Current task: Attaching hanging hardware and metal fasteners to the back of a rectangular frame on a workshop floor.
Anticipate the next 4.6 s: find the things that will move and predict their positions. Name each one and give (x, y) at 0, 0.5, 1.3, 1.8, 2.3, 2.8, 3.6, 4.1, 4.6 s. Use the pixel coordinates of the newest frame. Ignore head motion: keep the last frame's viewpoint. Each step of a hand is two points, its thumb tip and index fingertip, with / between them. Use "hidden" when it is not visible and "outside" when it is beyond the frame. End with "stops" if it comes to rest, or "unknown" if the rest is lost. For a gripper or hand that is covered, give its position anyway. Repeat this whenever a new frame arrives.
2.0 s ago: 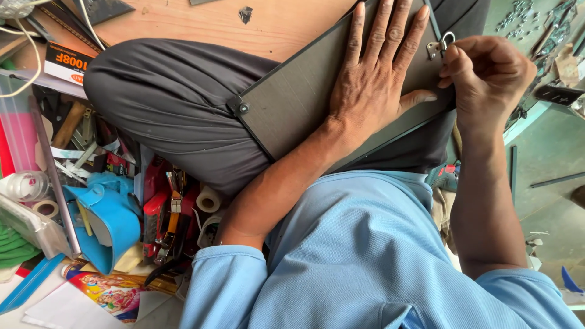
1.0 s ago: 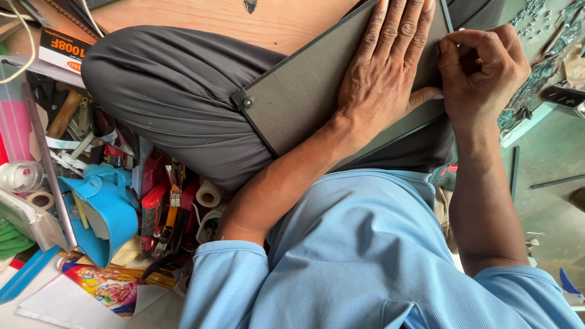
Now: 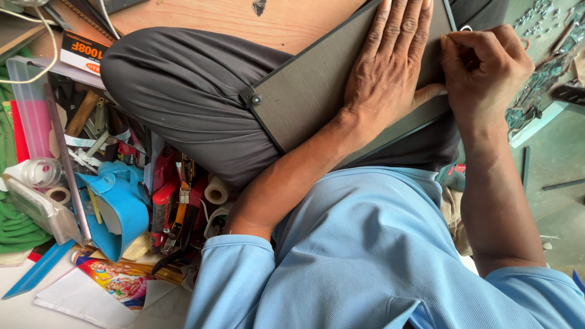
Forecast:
black rectangular picture frame: (353, 80) (357, 83) (354, 84) (354, 84) (356, 84) (364, 82) (363, 84) (364, 86) (365, 100)
metal ring hanger: (460, 33) (459, 40) (459, 40) (459, 40) (451, 46) (459, 35) (470, 17) (467, 28) (464, 39)
left hand: (450, 88)/outside (453, 89)/(428, 3) (452, 88)/(430, 0) (454, 88)/(428, 2) (452, 91)/(426, 0) (456, 81)/outside (453, 85)/outside (457, 83)/outside (444, 80)/(445, 5)
right hand: (450, 45)/(453, 42) (467, 55)/(490, 30) (457, 39)/(464, 42) (472, 44)/(481, 46) (453, 46)/(462, 47) (454, 28)/(461, 21) (453, 34)/(457, 28) (440, 44)/(441, 38) (455, 50)/(468, 37)

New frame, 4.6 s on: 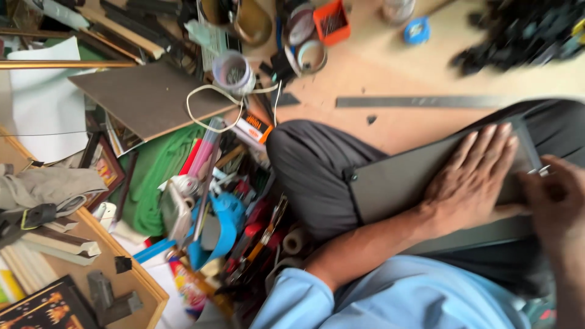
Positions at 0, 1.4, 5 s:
black rectangular picture frame: (439, 190) (440, 175) (440, 176)
metal ring hanger: (538, 171) (528, 159) (528, 159)
cordless drill with red patch: (542, 314) (542, 314) outside
wooden-handled hammer: hidden (559, 247) (582, 246)
left hand: (512, 192)/(510, 138) (522, 195)/(498, 128) (514, 170)/(534, 136)
right hand: (531, 178)/(544, 171) (550, 253)/(569, 246) outside

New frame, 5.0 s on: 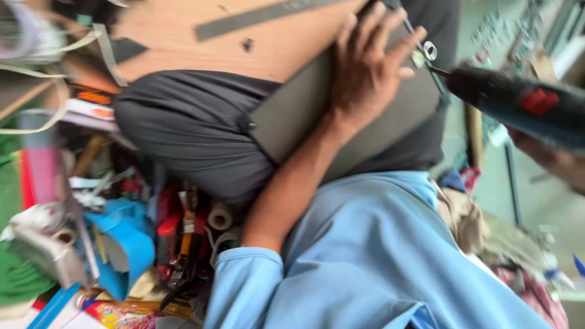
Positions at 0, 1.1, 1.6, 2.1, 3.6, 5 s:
black rectangular picture frame: (347, 99) (332, 105) (331, 105) (332, 107) (297, 33) hidden
metal ring hanger: (423, 55) (408, 63) (406, 65) (406, 68) hidden hidden
cordless drill with red patch: (521, 102) hidden hidden (493, 69) (459, 152) (459, 152)
left hand: (409, 72)/(423, 30) (402, 74)/(405, 46) (401, 76)/(404, 48) (399, 78)/(402, 48) (335, 22)/(339, 27) (375, 54)/(357, 7)

